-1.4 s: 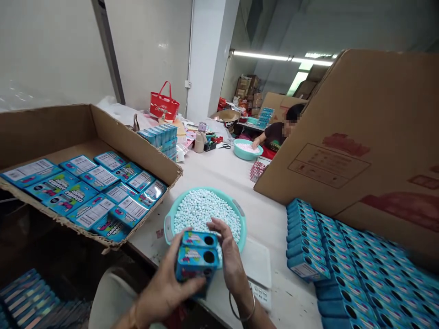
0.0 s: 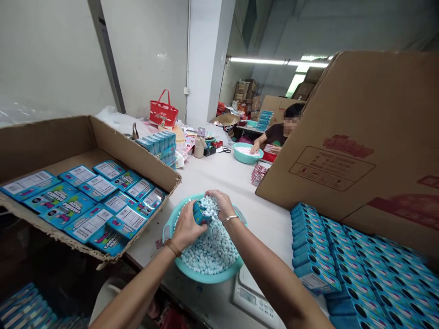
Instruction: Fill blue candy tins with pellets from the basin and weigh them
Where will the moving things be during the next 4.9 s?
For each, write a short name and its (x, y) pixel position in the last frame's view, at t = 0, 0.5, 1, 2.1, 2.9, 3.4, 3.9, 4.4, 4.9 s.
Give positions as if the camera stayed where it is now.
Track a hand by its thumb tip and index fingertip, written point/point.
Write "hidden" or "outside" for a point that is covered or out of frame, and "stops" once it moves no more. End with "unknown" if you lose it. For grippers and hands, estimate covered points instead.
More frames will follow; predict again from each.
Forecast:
blue candy tin: (199, 215) (198, 214) (199, 218) (206, 230) (204, 217) (205, 223) (195, 235) (195, 222) (205, 230)
blue candy tin: (198, 207) (197, 206) (199, 208) (209, 219) (203, 207) (205, 210) (199, 217) (197, 208) (207, 218)
left hand: (204, 223)/(199, 200) (202, 221)/(197, 200) (202, 223)/(198, 202) (200, 231)/(208, 220) (205, 223)/(201, 201) (210, 228)/(204, 203) (201, 242)/(197, 212) (200, 230)/(196, 207) (198, 232)/(206, 216)
right hand: (209, 192)/(207, 194) (207, 191)/(206, 194) (206, 193)/(206, 195) (216, 215)/(215, 210) (209, 194)/(207, 197) (216, 193)/(207, 198) (230, 203)/(223, 204) (217, 225)/(214, 217) (212, 214)/(207, 213)

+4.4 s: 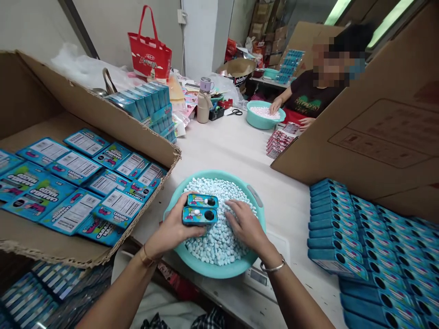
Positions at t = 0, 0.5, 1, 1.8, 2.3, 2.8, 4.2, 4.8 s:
blue candy tin: (200, 217) (212, 220) (203, 211) (209, 220) (206, 218) (201, 211) (196, 215) (196, 215)
blue candy tin: (202, 201) (215, 208) (202, 202) (216, 208) (284, 223) (306, 259) (314, 259) (302, 251)
left hand: (207, 229)/(200, 195) (204, 224)/(213, 203) (212, 217)/(202, 189) (219, 230)/(208, 194) (215, 227)/(210, 201) (210, 218)/(200, 198) (290, 261)/(294, 230) (285, 250)/(294, 235)
right hand: (227, 214)/(223, 203) (221, 201)/(215, 197) (230, 180)/(218, 181) (240, 203)/(231, 186) (293, 219)/(279, 203) (313, 262)/(304, 246) (348, 263)/(332, 250) (312, 262)/(295, 242)

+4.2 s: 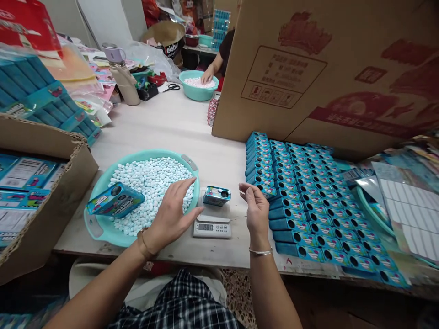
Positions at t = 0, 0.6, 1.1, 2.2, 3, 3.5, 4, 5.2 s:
blue candy tin: (217, 196) (219, 194) (217, 197) (237, 201) (226, 197) (217, 199) stops
left hand: (201, 205)/(200, 180) (211, 200)/(217, 185) (211, 200)/(216, 192) (238, 202)/(244, 198) (219, 200)/(224, 193) (203, 201)/(200, 179) (195, 207)/(194, 187) (194, 199)/(192, 178)
right hand: (249, 190)/(242, 185) (231, 200)/(218, 191) (228, 194)/(224, 196) (244, 194)/(247, 194) (247, 194)/(251, 192) (264, 200)/(264, 199) (250, 181)/(248, 181) (281, 208)/(278, 211)

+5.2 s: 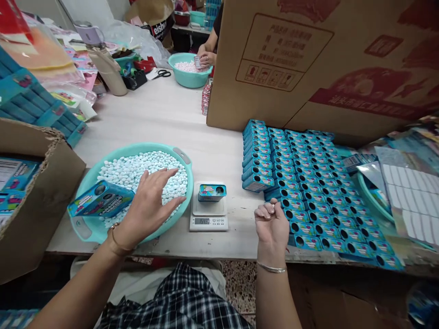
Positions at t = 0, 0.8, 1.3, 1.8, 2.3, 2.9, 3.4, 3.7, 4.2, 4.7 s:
blue candy tin: (102, 200) (102, 200) (102, 200) (102, 200) (94, 206) (216, 188) (211, 193) (211, 193) (217, 191) (219, 190)
blue candy tin: (212, 193) (219, 192) (265, 184) (261, 191) stops
left hand: (184, 196)/(181, 173) (220, 195)/(225, 187) (266, 208)/(264, 212) (209, 175)/(221, 139) (99, 212)/(93, 196) (210, 194)/(209, 184) (164, 197)/(143, 161) (160, 208)/(148, 180) (221, 196)/(220, 184) (222, 196)/(221, 184)
right hand: (278, 199)/(275, 202) (269, 218)/(262, 221) (262, 219)/(255, 219) (254, 201)/(251, 201) (222, 190)/(223, 194) (260, 197)/(261, 197) (256, 186)/(256, 183) (248, 178)/(248, 176) (238, 173)/(235, 173) (232, 176)/(222, 176)

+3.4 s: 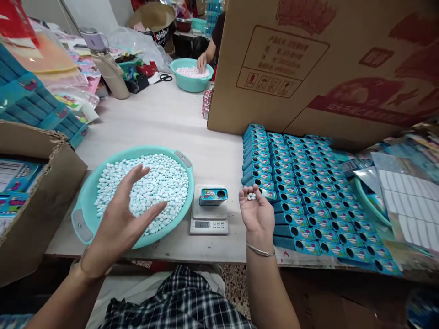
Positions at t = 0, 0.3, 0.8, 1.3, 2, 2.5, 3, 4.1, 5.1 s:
left hand: (167, 201)/(148, 165) (163, 211)/(151, 183) (222, 199)/(221, 187) (223, 199)/(222, 188) (106, 213)/(86, 195) (111, 219)/(104, 202) unknown
right hand: (256, 190)/(257, 187) (249, 181)/(248, 179) (239, 177)/(236, 177) (233, 180)/(223, 180) (137, 209)/(140, 195) (152, 172)/(142, 173) (177, 167)/(173, 170) (272, 178)/(275, 182) (254, 205)/(254, 208)

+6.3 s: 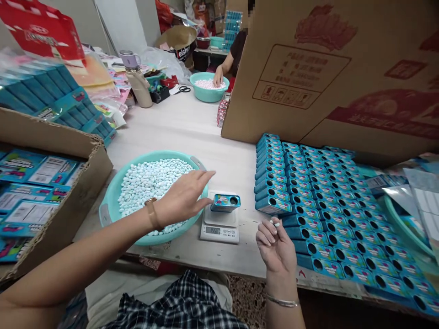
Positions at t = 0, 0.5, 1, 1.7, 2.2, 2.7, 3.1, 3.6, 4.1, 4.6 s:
blue candy tin: (225, 202) (230, 201) (261, 225) (233, 206) (231, 204) (229, 204) (229, 205) (228, 206) (235, 209) (259, 214)
left hand: (212, 199)/(217, 175) (225, 208)/(227, 198) (247, 221)/(252, 219) (228, 211)/(231, 200) (215, 196)/(215, 170) (224, 213)/(227, 189) (226, 216)/(230, 195) (223, 205)/(220, 202) (241, 205)/(238, 200) (263, 204)/(256, 199)
right hand: (275, 221)/(278, 223) (266, 211)/(265, 214) (271, 207)/(268, 210) (281, 216)/(282, 220) (279, 222)/(280, 226) (271, 212)/(267, 216) (247, 196)/(240, 200) (272, 221)/(267, 224) (274, 224)/(267, 228) (281, 244)/(271, 250)

